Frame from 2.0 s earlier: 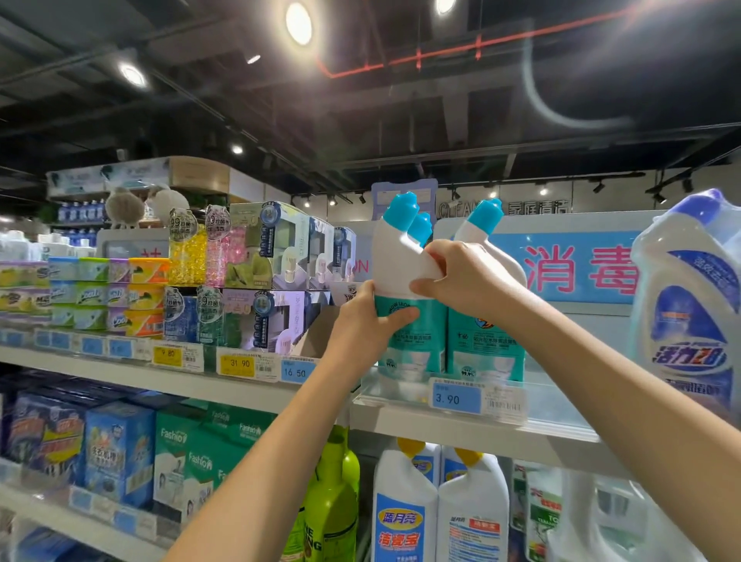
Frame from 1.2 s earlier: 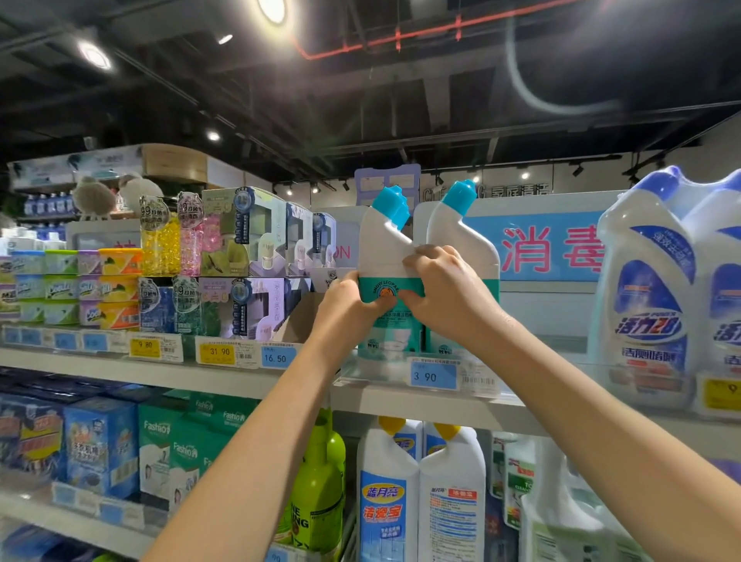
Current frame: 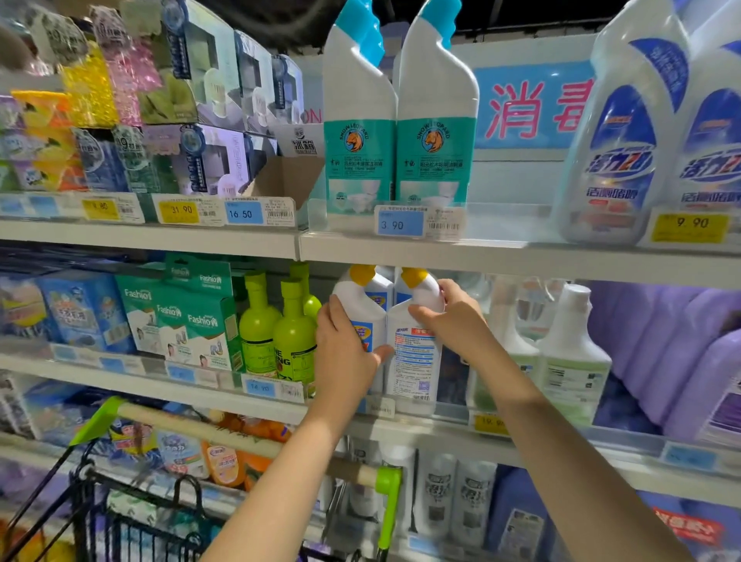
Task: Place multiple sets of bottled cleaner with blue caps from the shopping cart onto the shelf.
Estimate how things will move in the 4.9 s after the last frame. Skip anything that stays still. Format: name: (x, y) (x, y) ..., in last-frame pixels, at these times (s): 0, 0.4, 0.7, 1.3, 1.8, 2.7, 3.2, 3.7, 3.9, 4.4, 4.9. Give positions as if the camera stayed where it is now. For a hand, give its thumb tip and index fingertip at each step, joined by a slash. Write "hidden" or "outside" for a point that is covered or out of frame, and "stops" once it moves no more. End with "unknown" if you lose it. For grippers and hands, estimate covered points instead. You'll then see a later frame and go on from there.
white bottle with yellow cap and blue label: (415, 342) (424, 343) (420, 342) (435, 343) (435, 343) (416, 340) stops
white toilet cleaner spray twin pack: (538, 359) (538, 359) (538, 359) (538, 359) (538, 359) (538, 359) (538, 359) (538, 359) (530, 350) (529, 345) (529, 335)
left hand: (393, 350)/(340, 298) (386, 347)/(329, 302) (388, 340)/(331, 297) (385, 340)/(336, 297) (369, 352)/(351, 324) (365, 348)/(349, 328) (365, 348)/(350, 329) (498, 366)/(492, 338) (516, 357)/(494, 318) (527, 362)/(498, 326) (535, 366)/(517, 320)
right hand: (410, 304)/(424, 286) (409, 306)/(420, 287) (411, 330)/(403, 302) (408, 288)/(442, 292) (414, 342)/(426, 305) (412, 354)/(429, 331) (417, 361)/(426, 348) (581, 353)/(612, 330) (560, 355)/(583, 324) (564, 355)/(570, 328) (512, 317)/(545, 329)

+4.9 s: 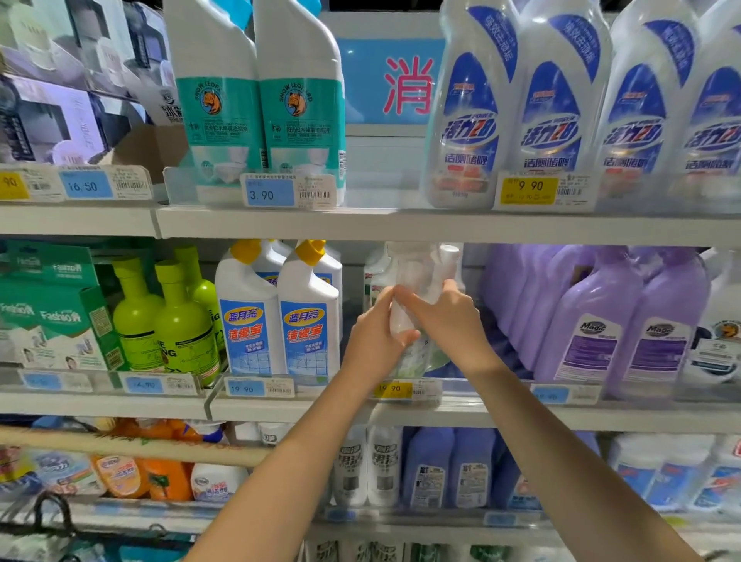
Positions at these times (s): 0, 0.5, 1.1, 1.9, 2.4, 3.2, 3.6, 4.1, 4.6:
white toilet cleaner spray twin pack: (417, 301) (444, 302) (483, 334) (494, 349) (478, 333) (439, 323) (434, 320) stops
left hand: (420, 330)/(405, 288) (431, 332)/(416, 282) (446, 363)/(451, 323) (460, 352)/(452, 293) (437, 361)/(417, 304) (412, 354)/(393, 305) (410, 346)/(398, 312) (396, 344)/(384, 321) (395, 343)/(378, 321)
right hand: (395, 285)/(430, 295) (417, 281)/(472, 272) (480, 318)/(500, 309) (563, 288)/(568, 294) (518, 315)/(524, 276) (482, 304)/(485, 282) (460, 306)/(462, 286) (458, 347)/(465, 315) (459, 352)/(470, 311)

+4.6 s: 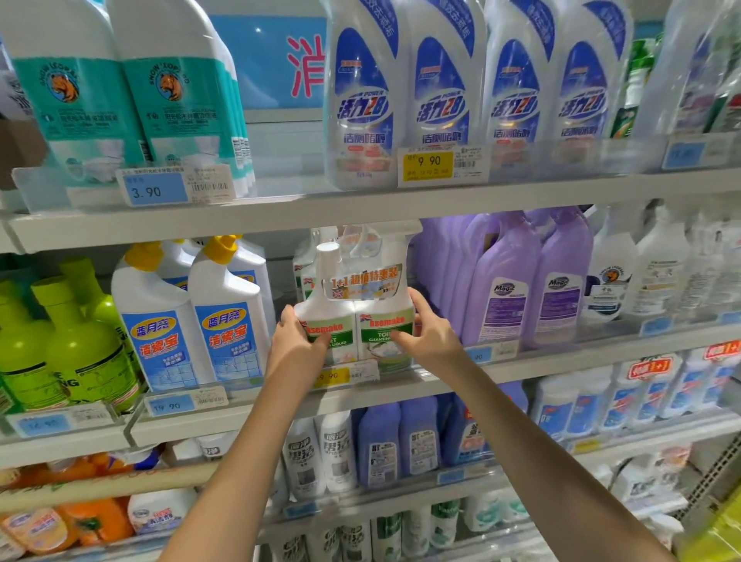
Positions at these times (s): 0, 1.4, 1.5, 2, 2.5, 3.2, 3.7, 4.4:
white toilet cleaner spray twin pack: (358, 304) (336, 313) stops
purple cleaner bottle twin pack: (529, 280) (600, 271) (602, 274) (595, 277) (685, 270) (673, 283) (681, 292) (610, 280)
left hand: (328, 331)/(309, 312) (510, 314)/(491, 286) (512, 314)/(494, 284) (512, 327)/(497, 284) (596, 325)/(578, 281) (644, 355)/(623, 318) (558, 310)/(542, 265) (538, 299)/(499, 268)
right hand: (390, 330)/(397, 289) (570, 296)/(570, 266) (570, 296)/(571, 265) (573, 311)/(580, 268) (606, 291)/(602, 273) (649, 253)/(631, 259) (672, 296)/(664, 247) (627, 281)/(612, 239)

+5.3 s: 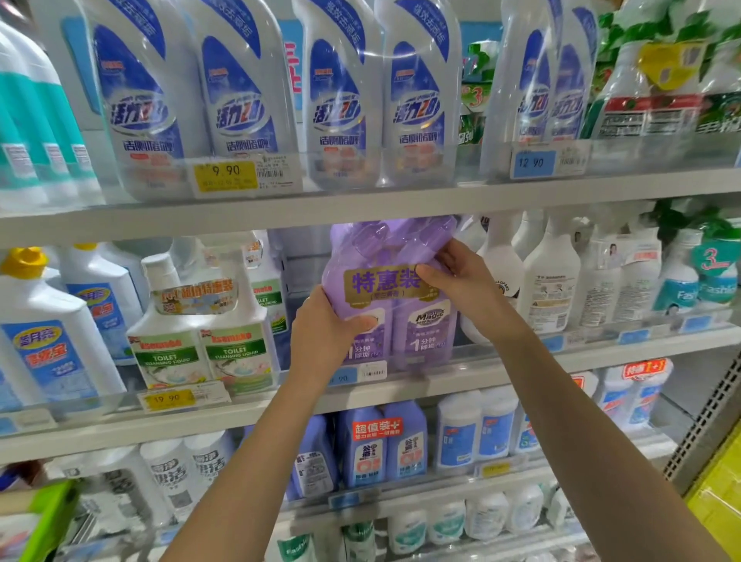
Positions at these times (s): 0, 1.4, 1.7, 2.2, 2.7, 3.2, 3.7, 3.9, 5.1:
white spray bottle with round logo: (500, 278) (500, 278) (500, 278) (500, 278) (515, 280) (511, 281) stops
white spray bottle with round logo: (548, 278) (548, 278) (548, 278) (548, 278) (618, 267) (624, 262) (609, 264) (615, 260) (614, 268)
left hand: (375, 319)/(344, 301) (367, 315)/(343, 311) (365, 318)/(346, 309) (460, 323)/(461, 303) (507, 272)/(482, 239) (503, 266)/(478, 242) (504, 264)/(478, 239) (505, 268)/(479, 238) (501, 278)/(478, 250)
right hand: (420, 269)/(418, 245) (414, 302)/(433, 267) (433, 320)/(438, 300) (528, 296)/(528, 288) (559, 240)/(562, 227) (539, 239)/(552, 241) (540, 249)/(541, 237) (542, 242)/(537, 236) (546, 236)/(550, 238)

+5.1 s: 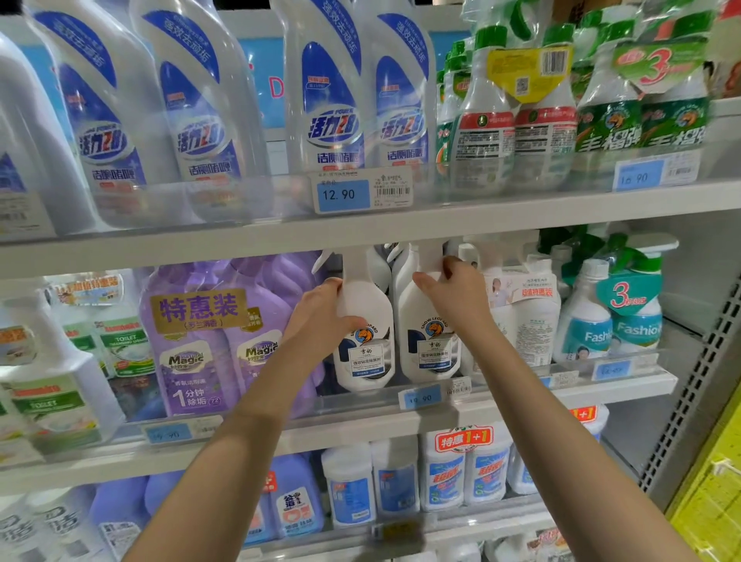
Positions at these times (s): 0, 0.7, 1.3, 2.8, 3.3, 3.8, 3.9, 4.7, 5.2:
white spray bottle with round logo: (364, 327) (366, 333) (367, 334) (384, 336) stops
white Fashion spray twin pack with green labels: (523, 311) (523, 311) (523, 311) (511, 312) (536, 304) (549, 325) (554, 324) (573, 353) (606, 333)
left hand: (364, 318)/(346, 285) (369, 327)/(349, 287) (362, 325)/(342, 287) (520, 307)/(494, 279) (559, 295)/(554, 272) (607, 265)/(576, 243) (620, 264)/(588, 244) (636, 278)/(603, 287) (563, 336)/(562, 300)
right hand: (416, 271)/(427, 272) (416, 276)/(423, 279) (425, 297)/(433, 277) (539, 327)/(542, 276) (569, 317)/(581, 255) (602, 325)/(599, 288) (585, 345)/(588, 280) (566, 338)/(572, 310) (656, 336)/(641, 269)

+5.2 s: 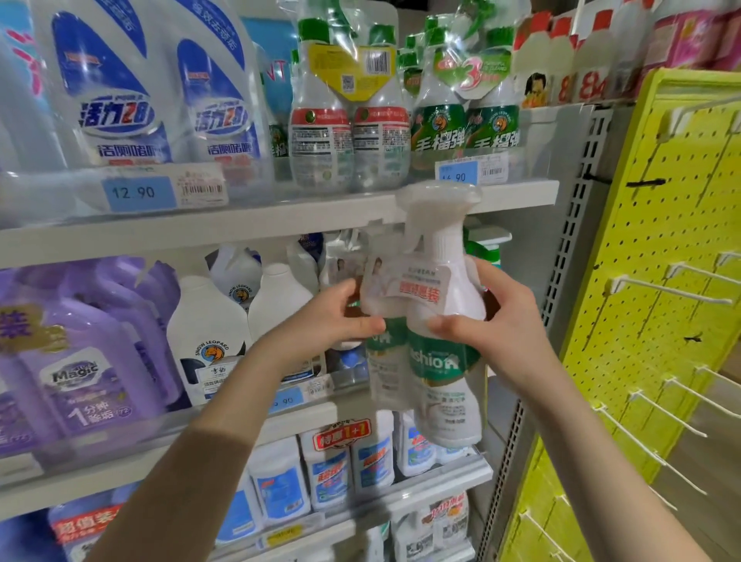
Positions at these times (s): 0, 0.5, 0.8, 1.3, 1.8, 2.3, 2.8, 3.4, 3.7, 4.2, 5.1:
white Fashion spray twin pack with green labels: (425, 324) (410, 258) (397, 285) (390, 303) (377, 306) (377, 308) (377, 314) stops
green-capped spray twin pack with yellow band: (350, 102) (350, 102) (350, 102) (350, 102) (350, 102) (350, 102) (350, 102) (348, 100) (344, 93) (347, 94) (353, 59)
left hand: (390, 330)/(391, 295) (392, 289)/(348, 221) (384, 313)/(338, 262) (382, 324)/(359, 293) (369, 316)/(339, 285) (370, 314)/(334, 285) (349, 132)/(352, 125) (358, 136)/(335, 135) (340, 110)/(311, 105) (336, 119)/(336, 101) (347, 83)/(333, 35)
right hand: (430, 328)/(429, 265) (441, 298)/(438, 234) (426, 308)/(419, 263) (417, 317)/(413, 289) (384, 302)/(393, 264) (385, 303)/(395, 273) (433, 170)/(424, 173) (381, 129)/(389, 124) (356, 81)/(375, 122) (313, 66)/(359, 100) outside/(369, 14)

